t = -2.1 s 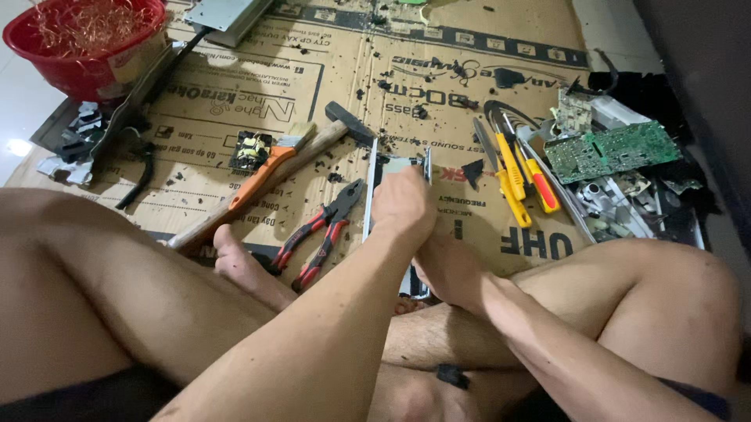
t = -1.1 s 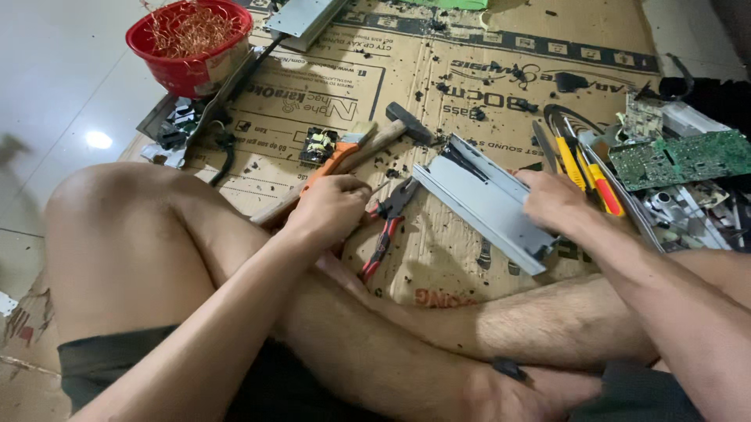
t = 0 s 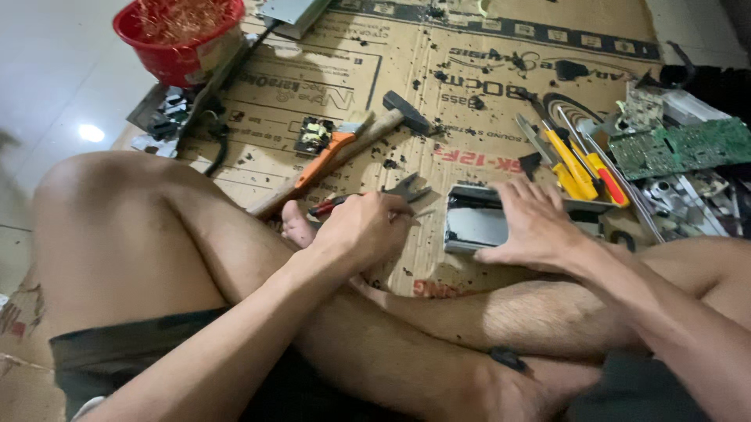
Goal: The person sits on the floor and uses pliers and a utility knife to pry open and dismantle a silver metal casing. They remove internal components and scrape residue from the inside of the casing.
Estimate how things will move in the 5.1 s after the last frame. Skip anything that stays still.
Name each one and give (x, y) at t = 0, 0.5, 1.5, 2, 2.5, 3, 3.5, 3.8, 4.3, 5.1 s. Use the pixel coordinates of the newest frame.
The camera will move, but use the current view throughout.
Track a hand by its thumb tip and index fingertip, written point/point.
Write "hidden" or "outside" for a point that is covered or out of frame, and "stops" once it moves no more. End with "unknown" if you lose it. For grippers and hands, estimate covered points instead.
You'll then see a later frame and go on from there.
silver metal casing: (505, 220) (522, 227) (517, 227) (521, 228) stops
wooden-handled screwdriver: (411, 217) (427, 246) (428, 251) (421, 251) (420, 252) (421, 249) (449, 239) (421, 238) (418, 245) (421, 246)
left hand: (403, 220)/(418, 217) (417, 246)/(429, 247) (415, 257)/(421, 255) (412, 256)/(419, 253) (412, 256)/(418, 254) (414, 250)/(425, 249) (444, 241)/(452, 241) (415, 238)/(426, 237) (411, 243)/(424, 240) (412, 246)/(429, 246)

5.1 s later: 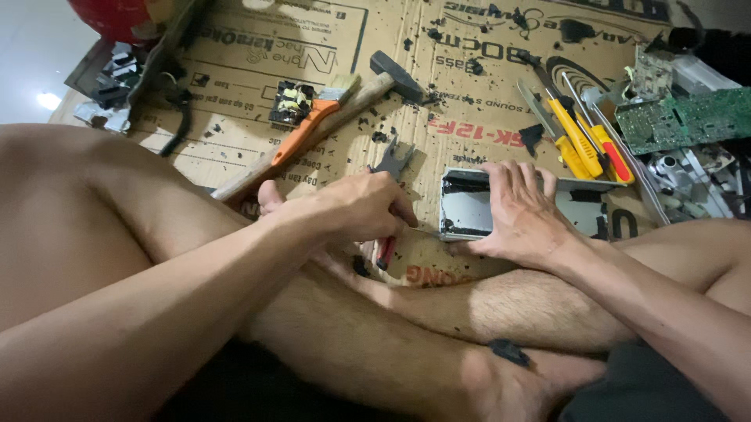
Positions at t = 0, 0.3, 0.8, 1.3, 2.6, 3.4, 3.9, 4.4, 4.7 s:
wooden-handled screwdriver: (413, 227) (413, 233) (416, 237) (411, 214) (419, 218) (418, 217) (417, 218) (415, 215) (382, 164)
left hand: (403, 227)/(421, 227) (405, 231)/(420, 228) (412, 244)/(420, 232) (399, 219)/(410, 212) (407, 220)/(417, 224) (408, 218)/(415, 218) (407, 217)/(414, 223) (407, 217)/(414, 217) (389, 180)/(390, 186)
right hand: (469, 243)/(483, 169) (461, 246)/(484, 170) (466, 245)/(481, 167) (460, 234)/(456, 225) (457, 236)/(444, 222) (468, 239)/(446, 220) (456, 244)/(443, 232) (465, 243)/(445, 224) (460, 239)/(450, 227)

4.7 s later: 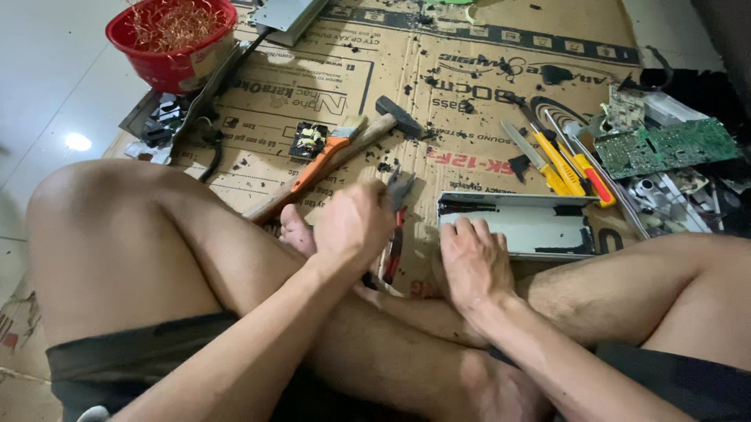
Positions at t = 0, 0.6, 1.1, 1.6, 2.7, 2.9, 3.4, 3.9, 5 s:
silver metal casing: (516, 225) (522, 225) (522, 225) (522, 225) (521, 217) (511, 207) (502, 183) (456, 185) (442, 184)
wooden-handled screwdriver: (386, 190) (332, 180) stops
red and black pliers: (392, 213) (396, 199) (363, 187) stops
yellow-handled knife: (540, 164) (540, 164) (540, 164) (528, 171) (408, 171) (403, 139) (370, 211) (357, 197) (359, 235)
left hand: (393, 205)/(394, 210) (395, 238)/(402, 205) (422, 218)/(430, 199) (472, 196)/(478, 183) (411, 175)/(416, 191) (414, 147)/(413, 167) (414, 204)/(400, 208) (396, 188)/(386, 201) (393, 228)/(387, 238)
right hand: (459, 259)/(450, 248) (489, 229)/(478, 254) (487, 202)/(501, 217) (533, 182)/(532, 171) (466, 223)/(469, 241) (495, 231)/(499, 242) (535, 242)/(545, 204) (499, 238)/(503, 223) (493, 256)/(500, 216)

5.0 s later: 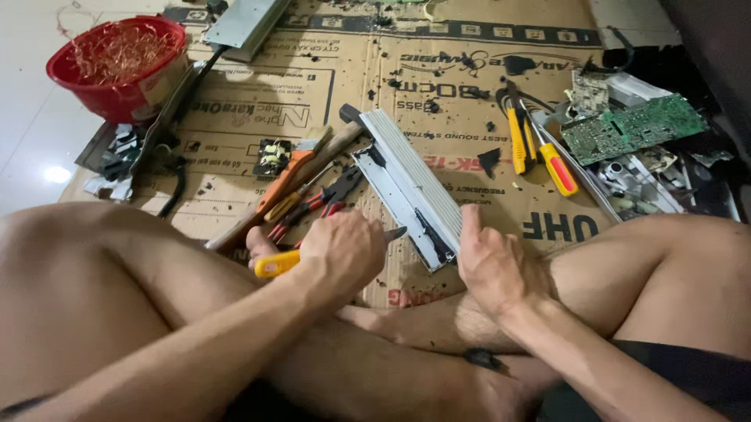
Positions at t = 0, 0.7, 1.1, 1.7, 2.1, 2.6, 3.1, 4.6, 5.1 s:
silver metal casing: (408, 190) (408, 193) (410, 193) (411, 187) (413, 183) (410, 188) (409, 185) (411, 188) (438, 178)
yellow-handled knife: (329, 251) (327, 232) (332, 252) (331, 250) (354, 283) (346, 262) (335, 254) (322, 225) (340, 206)
left hand: (362, 240)/(358, 251) (358, 230)/(357, 245) (363, 243)/(358, 257) (384, 236)/(361, 246) (420, 276)/(393, 277) (387, 263)/(366, 265) (380, 258)/(365, 270) (361, 228)/(349, 245) (380, 192)/(371, 218)
right hand: (466, 258)/(469, 217) (459, 255)/(464, 215) (461, 260)/(463, 217) (461, 249)/(461, 215) (460, 242)/(464, 211) (457, 239)/(457, 212) (455, 240)/(458, 214) (452, 247)/(454, 219) (478, 217)/(485, 197)

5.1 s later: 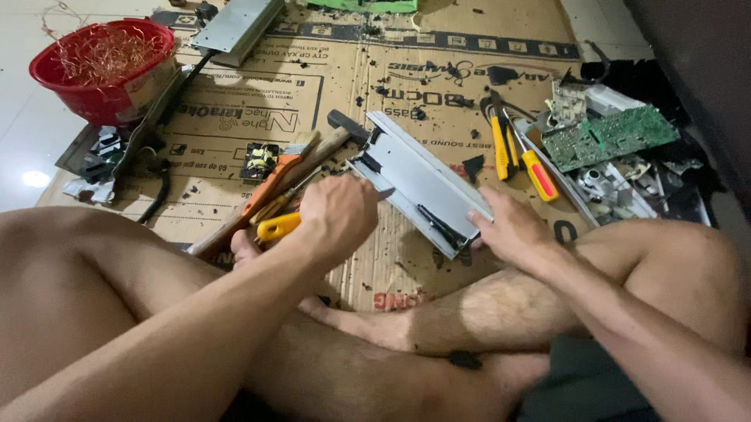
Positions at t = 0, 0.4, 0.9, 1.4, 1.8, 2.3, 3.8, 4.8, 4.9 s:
silver metal casing: (422, 185) (415, 194) (411, 188) (404, 192) (409, 189) (404, 191) (436, 180) (407, 233) (411, 230)
yellow-handled knife: (325, 212) (374, 239) (368, 242) (369, 233) (356, 237) (363, 252) (300, 257) (336, 221) (336, 221)
left hand: (366, 199)/(357, 225) (399, 236)/(392, 250) (394, 237)/(391, 251) (388, 225)/(387, 235) (377, 223)/(377, 233) (393, 243)/(394, 254) (338, 242)/(345, 235) (266, 216)/(263, 213) (266, 218)/(261, 214)
right hand: (461, 224)/(468, 204) (465, 238)/(465, 221) (461, 238)/(464, 217) (454, 242)/(453, 218) (449, 247)/(455, 227) (444, 245)/(451, 219) (454, 205)/(432, 215) (442, 228)/(444, 241) (439, 230)/(451, 226)

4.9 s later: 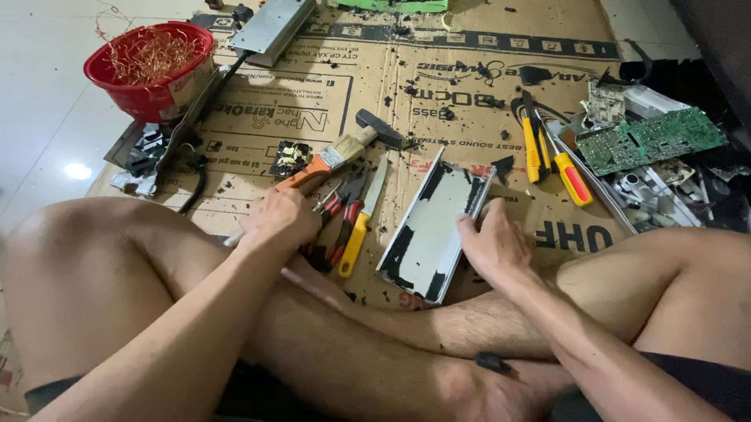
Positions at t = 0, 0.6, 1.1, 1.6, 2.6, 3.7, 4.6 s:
silver metal casing: (435, 229) (424, 217) (423, 219) (426, 218) (426, 218) (421, 218) (428, 215)
left hand: (294, 213)/(289, 208) (432, 248)/(434, 245) (441, 241)/(439, 248) (434, 245)/(441, 240) (450, 219)/(460, 223) (449, 188)/(448, 192) (449, 229)/(443, 233)
right hand: (465, 229)/(477, 225) (438, 229)/(467, 198) (459, 203)/(461, 208) (422, 255)/(453, 223) (423, 266)/(441, 244) (418, 256)/(436, 258) (450, 223)/(438, 250)

